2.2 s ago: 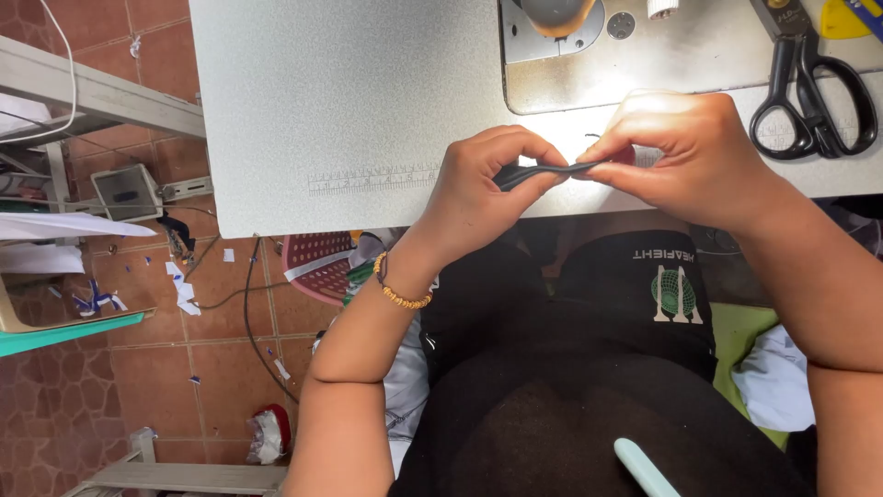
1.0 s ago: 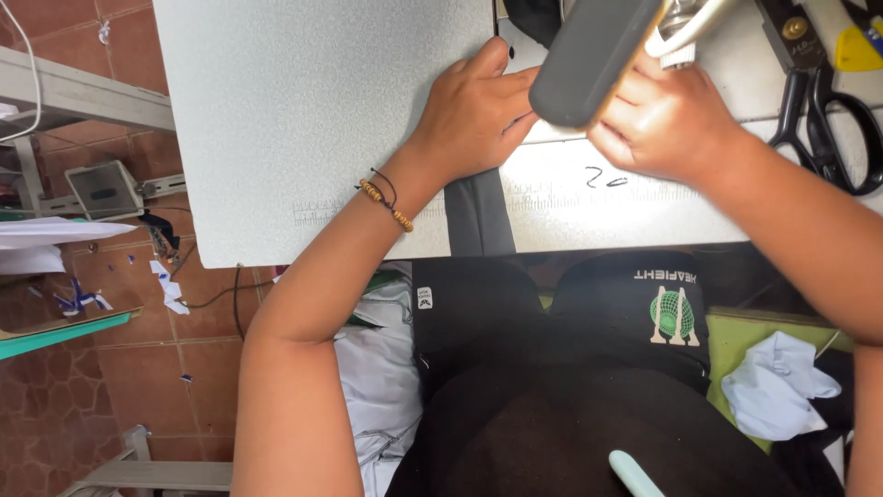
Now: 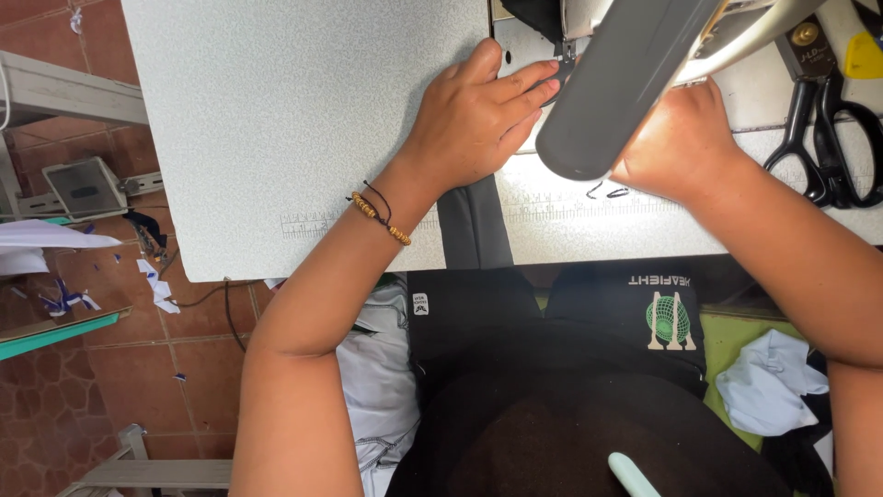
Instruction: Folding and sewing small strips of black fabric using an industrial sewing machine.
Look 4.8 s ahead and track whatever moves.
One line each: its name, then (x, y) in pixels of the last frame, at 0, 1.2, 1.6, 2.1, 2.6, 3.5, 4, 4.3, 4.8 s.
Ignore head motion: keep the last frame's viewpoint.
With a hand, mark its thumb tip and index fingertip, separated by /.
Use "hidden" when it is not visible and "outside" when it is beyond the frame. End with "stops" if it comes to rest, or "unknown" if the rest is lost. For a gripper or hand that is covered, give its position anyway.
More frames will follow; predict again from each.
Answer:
black fabric strip: (476, 232) (484, 237) (512, 255) (528, 238) (562, 230) (568, 256) (553, 225) (559, 214) (554, 216)
left hand: (539, 99)/(558, 78) (551, 113)/(553, 54) (587, 104)/(566, 99) (539, 130)/(529, 149) (555, 133)/(574, 129) (544, 105)/(573, 145) (564, 137)/(568, 151) (555, 125)/(550, 111) (543, 134)/(559, 110)
right hand: (597, 119)/(617, 128) (598, 100)/(616, 78) (607, 93)/(623, 85) (614, 100)/(607, 79) (586, 238)/(558, 241) (579, 303)/(543, 321) (584, 109)/(575, 90) (593, 99)/(581, 97) (563, 131)/(565, 129)

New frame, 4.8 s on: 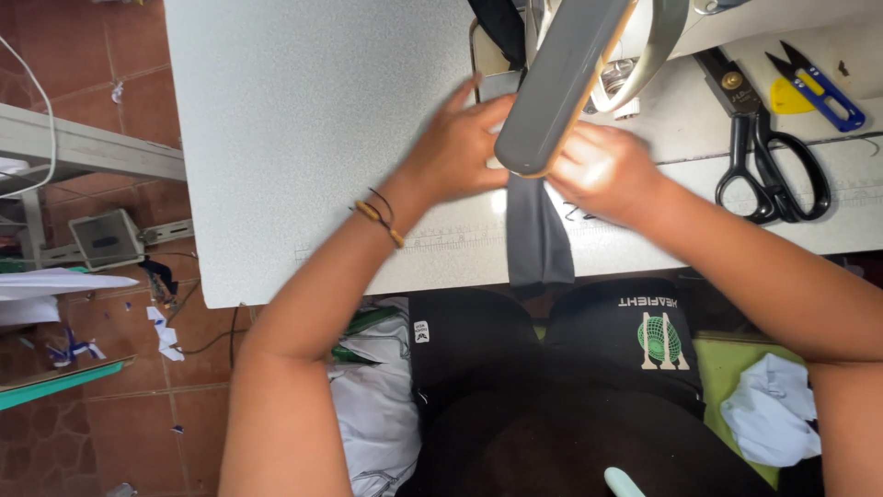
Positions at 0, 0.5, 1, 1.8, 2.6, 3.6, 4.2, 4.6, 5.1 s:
black fabric strip: (538, 235) (537, 234) (548, 239) (534, 252) (536, 227) (541, 210) (541, 220) (546, 211) (545, 197)
left hand: (523, 164)/(537, 145) (544, 161)/(543, 116) (545, 186)/(562, 181) (549, 207)/(551, 204) (544, 173)/(557, 170) (532, 187)/(516, 171) (553, 182)/(557, 185) (550, 183)/(558, 183) (537, 179)/(523, 157)
right hand: (540, 160)/(542, 159) (569, 155)/(571, 174) (575, 126)/(580, 135) (551, 160)/(549, 164) (546, 170)/(560, 159) (543, 180)/(556, 182) (570, 143)/(581, 154) (545, 159)/(552, 168) (549, 178)/(575, 183)

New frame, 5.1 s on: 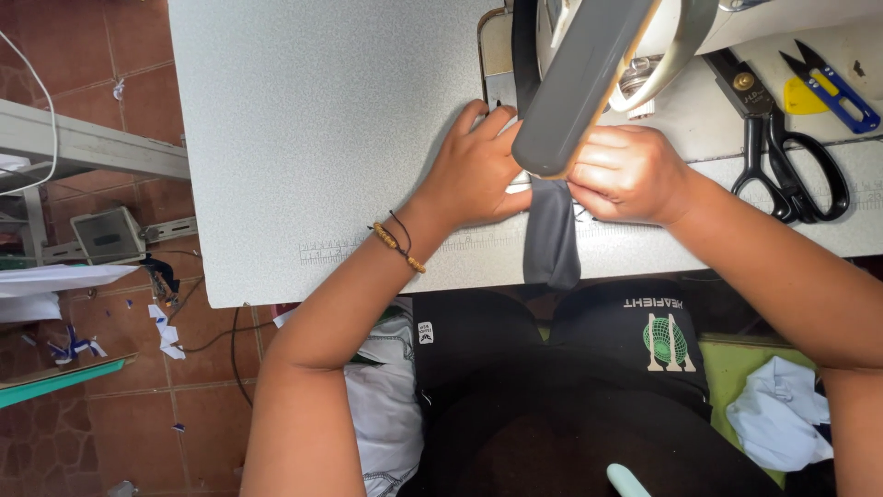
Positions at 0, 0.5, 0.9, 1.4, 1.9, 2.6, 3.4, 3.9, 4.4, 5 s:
black fabric strip: (550, 200) (545, 226) (533, 204) (543, 191) (528, 95) (525, 71) (521, 70) (523, 63) (521, 53) (523, 47)
black fabric strip: hidden hidden hidden hidden hidden hidden (552, 280) (552, 280) (554, 267) (548, 261)
left hand: (543, 182)/(528, 160) (555, 190)/(554, 194) (553, 186)/(545, 197) (542, 183)/(540, 154) (563, 185)/(559, 198) (556, 178)/(557, 192) (555, 199)/(535, 154) (562, 210)/(569, 206) (553, 187)/(553, 192) (555, 170)/(557, 174)
right hand: (556, 181)/(581, 186) (566, 160)/(581, 162) (553, 158)/(565, 166) (552, 183)/(582, 191) (574, 161)/(589, 167) (558, 157)/(566, 166) (556, 176)/(564, 175) (554, 173)/(578, 169) (574, 143)/(584, 152) (562, 151)/(565, 152)

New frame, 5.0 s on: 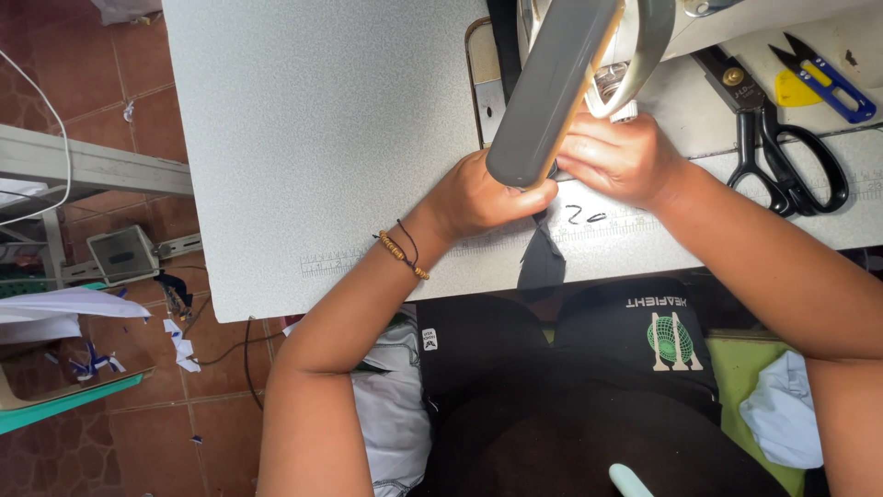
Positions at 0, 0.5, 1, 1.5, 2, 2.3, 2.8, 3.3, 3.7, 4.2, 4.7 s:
black fabric strip: (506, 55) (504, 54) (509, 68) (509, 50) (510, 55) (509, 55) (506, 60) (508, 69) (507, 70) (507, 76) (500, 80)
black fabric strip: (541, 265) (540, 263) (547, 248) (460, 282) (463, 268) (464, 270) (463, 273) (469, 275) (465, 278) (467, 270) (463, 251)
left hand: (545, 174)/(547, 178) (538, 193)/(527, 166) (567, 256)/(516, 221) (487, 161)/(493, 146) (506, 147)/(506, 116) (498, 148)/(499, 143) (500, 147)/(503, 145) (514, 154)/(487, 176) (528, 187)/(526, 183) (524, 175)/(510, 190) (533, 136)/(512, 146)
right hand: (551, 154)/(555, 155) (545, 180)/(564, 183) (557, 155)/(577, 161) (545, 139)/(548, 135) (542, 141)/(530, 128) (542, 138)/(531, 130) (546, 143)/(534, 134) (540, 146)/(535, 149) (545, 169)/(551, 173) (545, 171)/(569, 179) (550, 144)/(568, 164)

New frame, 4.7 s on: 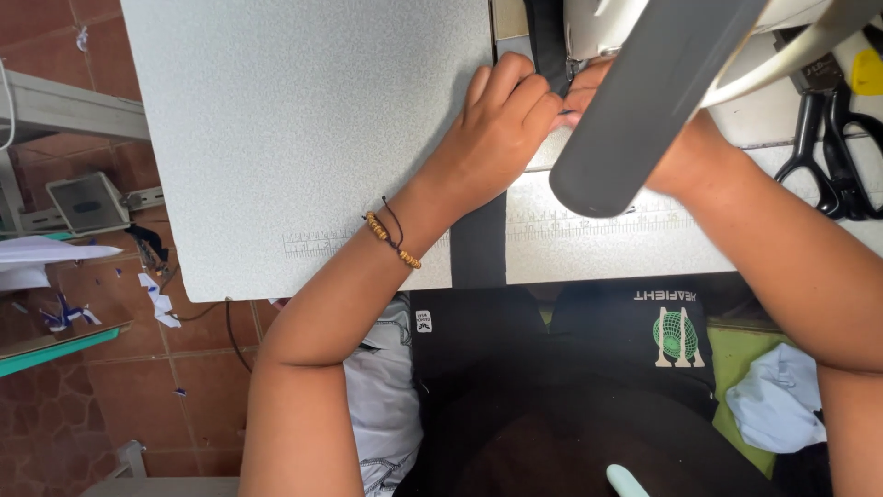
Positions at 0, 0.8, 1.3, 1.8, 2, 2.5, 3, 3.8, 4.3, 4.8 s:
black fabric strip: (479, 248) (481, 245) (486, 254) (520, 276) (518, 262) (485, 243) (502, 248) (588, 268) (588, 292) (626, 312)
blue and yellow thread snips: outside outside outside outside (829, 75) (634, 102) (628, 80) outside stops
left hand: (569, 111)/(543, 121) (549, 117)/(538, 144) (578, 144)/(569, 95) (572, 147)/(555, 91) (521, 143)/(517, 163) (479, 115)/(526, 101) (544, 126)/(542, 137) (580, 233)/(570, 229) (584, 231)/(567, 280) (588, 328)/(622, 297)
right hand: (585, 119)/(603, 145) (608, 109)/(630, 142) (601, 84)/(623, 121) (706, 88)/(725, 89) (882, 39)/outside (633, 111)/(650, 86) (640, 115)/(631, 121) (622, 253)/(631, 251) (650, 275)/(629, 273) (644, 303)/(621, 253)

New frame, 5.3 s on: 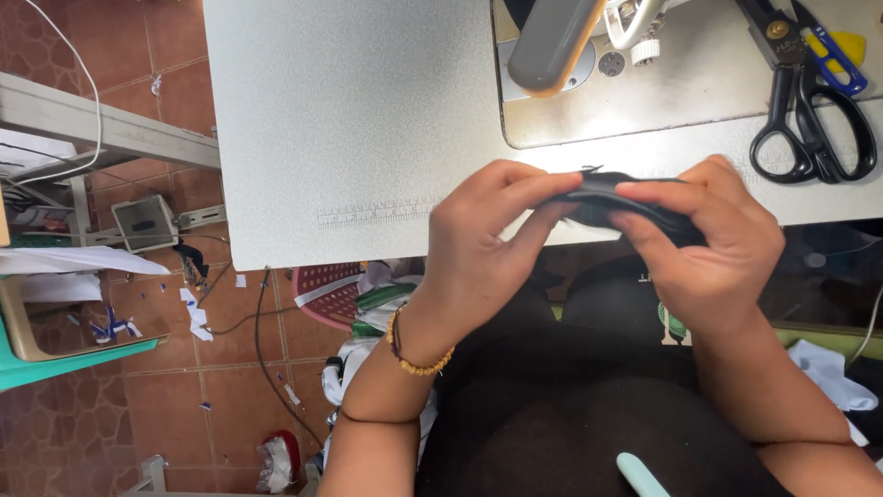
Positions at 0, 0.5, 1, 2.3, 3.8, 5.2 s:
black fabric strip: (607, 204) (573, 222) (564, 216) (585, 238) (579, 216) (459, 205)
left hand: (565, 200)/(576, 177) (575, 230)/(586, 205) (576, 223)/(581, 214) (579, 212)/(578, 209) (558, 220)/(564, 221) (532, 73)/(546, 53)
right hand: (615, 206)/(630, 188) (598, 226)/(596, 223) (589, 233)/(588, 216) (594, 218)/(591, 221) (619, 157)/(638, 160) (595, 109)/(608, 108)

